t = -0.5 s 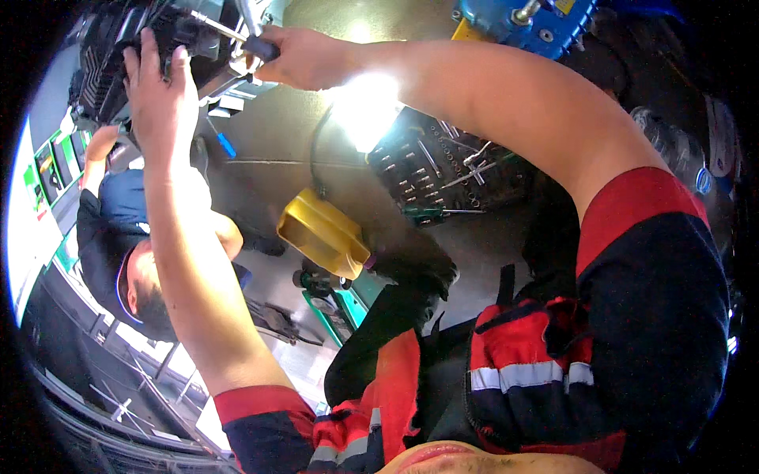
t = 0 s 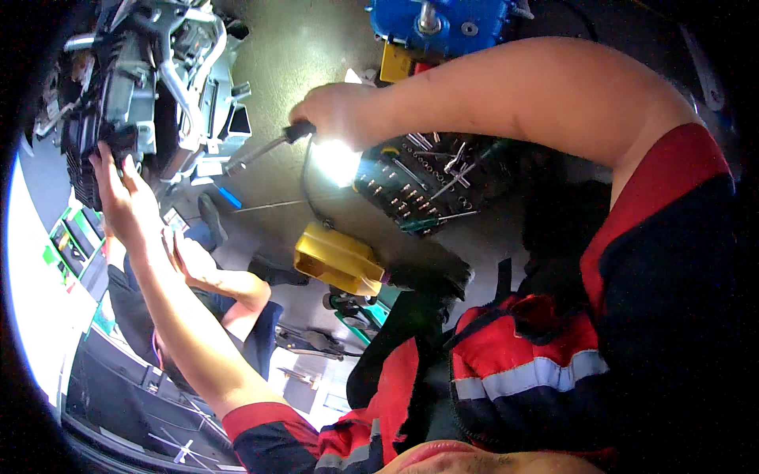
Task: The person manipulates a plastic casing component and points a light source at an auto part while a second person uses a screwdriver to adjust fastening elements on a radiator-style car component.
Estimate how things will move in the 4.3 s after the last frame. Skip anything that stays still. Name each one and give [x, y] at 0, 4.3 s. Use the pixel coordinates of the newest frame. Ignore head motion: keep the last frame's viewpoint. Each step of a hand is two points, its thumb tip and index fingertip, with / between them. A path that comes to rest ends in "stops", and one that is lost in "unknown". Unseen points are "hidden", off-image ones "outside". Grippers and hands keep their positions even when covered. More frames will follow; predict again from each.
black plastic HVAC casing: [154, 95] [164, 160]
left hand: [122, 158]/[100, 141] [89, 116]/[79, 101]
right hand: [318, 143]/[297, 130] [149, 113]/[153, 104]

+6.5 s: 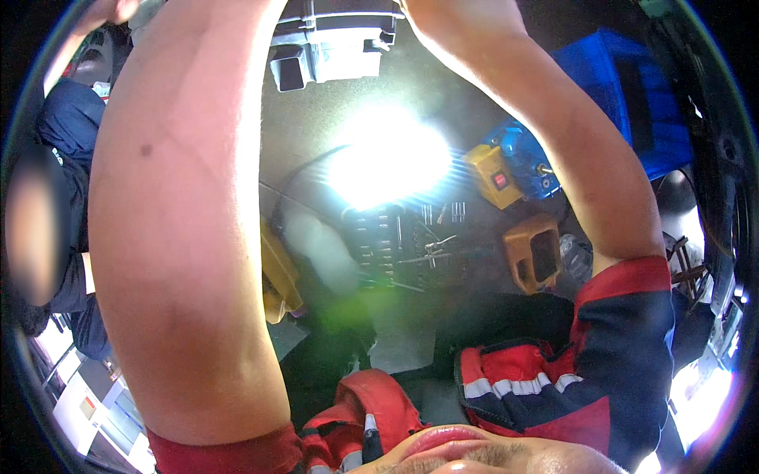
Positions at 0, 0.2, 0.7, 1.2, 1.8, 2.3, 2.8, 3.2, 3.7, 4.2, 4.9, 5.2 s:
black plastic HVAC casing: [332, 33] [335, 27] [338, 31] [339, 11] outside outside outside outside [270, 17] [227, 79] stops
yellow cut-open plastic jug: [277, 275] [277, 275] [277, 275] [277, 275] [277, 275] [277, 275] [277, 275] [277, 275] [277, 275] [254, 284] [257, 270] [257, 273]
right hand: [429, 15]/outside [425, 1]/outside [432, 13]/outside [392, 12]/[386, 6] [393, 6]/[391, 0] [358, 43]/[362, 35] [343, 46]/[353, 35] [344, 67]/[342, 58] [321, 70]/[326, 53] [327, 136]/[311, 114] [428, 117]/[424, 104] [423, 116]/[419, 101]

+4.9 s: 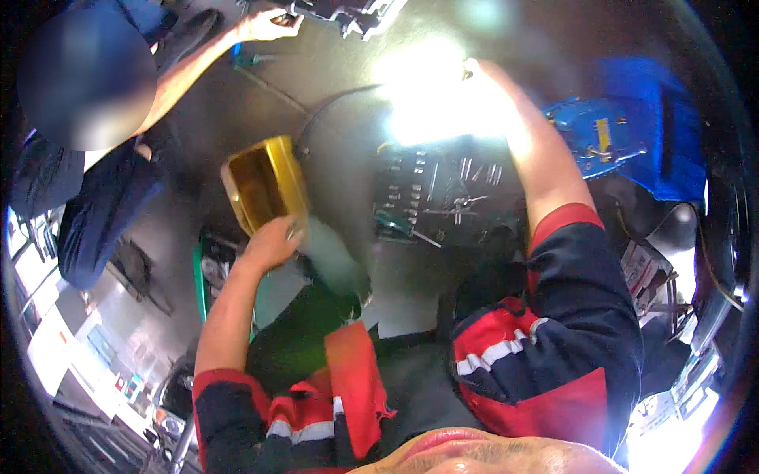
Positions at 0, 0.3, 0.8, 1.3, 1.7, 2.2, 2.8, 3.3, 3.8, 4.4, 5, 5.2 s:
left hand: [300, 233]/[296, 218] [302, 229]/[296, 220] [256, 224]/[252, 219] [304, 161]/[303, 148] [349, 159]/[356, 135] [373, 240]/[359, 203] [356, 249]/[353, 220] [360, 249]/[361, 219] [361, 243]/[362, 211] [357, 247]/[359, 210] stops
right hand: [469, 81]/[467, 69] [466, 78]/[464, 64] [294, 200]/[302, 183] [421, 211]/[421, 205] [439, 211]/[449, 198] [433, 261]/[445, 238] [426, 275]/[436, 253] [425, 277]/[435, 254] [425, 270]/[436, 246] stops

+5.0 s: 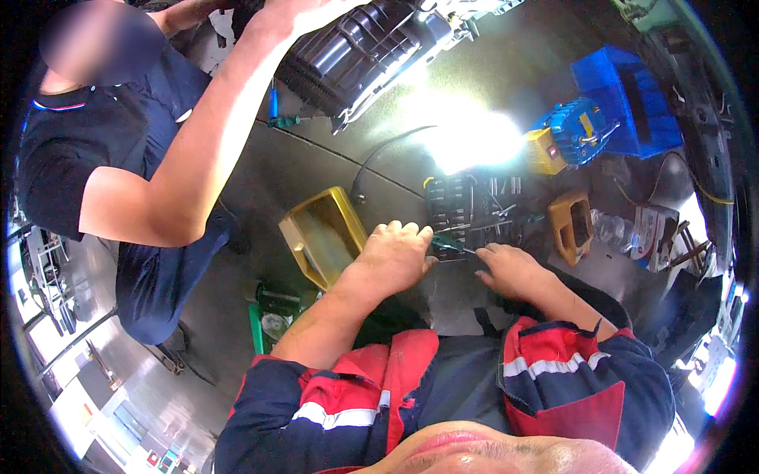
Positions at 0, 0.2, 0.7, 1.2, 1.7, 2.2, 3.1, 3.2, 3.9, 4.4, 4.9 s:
white LED work light: [474, 142] [474, 142] [474, 142] [474, 142] [474, 142] [474, 142] [474, 142] [474, 142] [474, 142] [471, 142] [420, 119]
large green-handled flathead screwdriver: [508, 222] [508, 222] [508, 222] [508, 222] [502, 227] [477, 213] [341, 94] [347, 94] [405, 138] [423, 145] [435, 155]
left hand: [429, 261]/[424, 233] [429, 261]/[425, 231] [430, 266]/[425, 236] [424, 275]/[412, 252] [423, 275]/[408, 253] [424, 277]/[416, 246] [427, 274]/[417, 242] [426, 273]/[417, 241] [426, 209]/[396, 189] [428, 220]/[412, 210] [446, 235]/[426, 215]
right hand: [482, 276]/[483, 254] [482, 275]/[483, 254] [483, 279]/[485, 260] [493, 303]/[501, 298] [523, 231]/[527, 227] [503, 223]/[495, 215] [355, 133]/[354, 116] [361, 135]/[359, 118] [415, 189]/[410, 162] [514, 144]/[512, 133] [477, 136]/[469, 120]

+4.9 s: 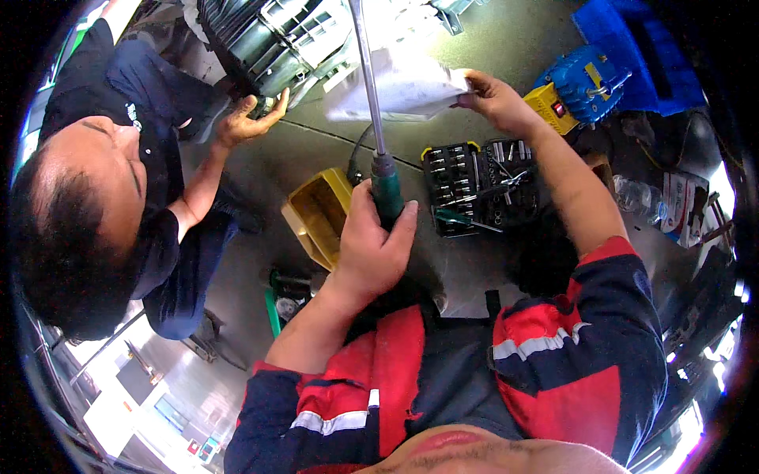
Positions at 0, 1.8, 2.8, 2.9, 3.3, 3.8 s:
white LED work light: [397, 90] [439, 56] [444, 55] [448, 54] [447, 53] [438, 50]
large green-handled flathead screwdriver: [377, 124] [266, 142] [284, 131] stops
left hand: [412, 209]/[391, 189] [337, 182]/[329, 178] [350, 182]/[337, 175] stops
right hand: [458, 98]/[450, 83] [492, 91]/[455, 74] stops

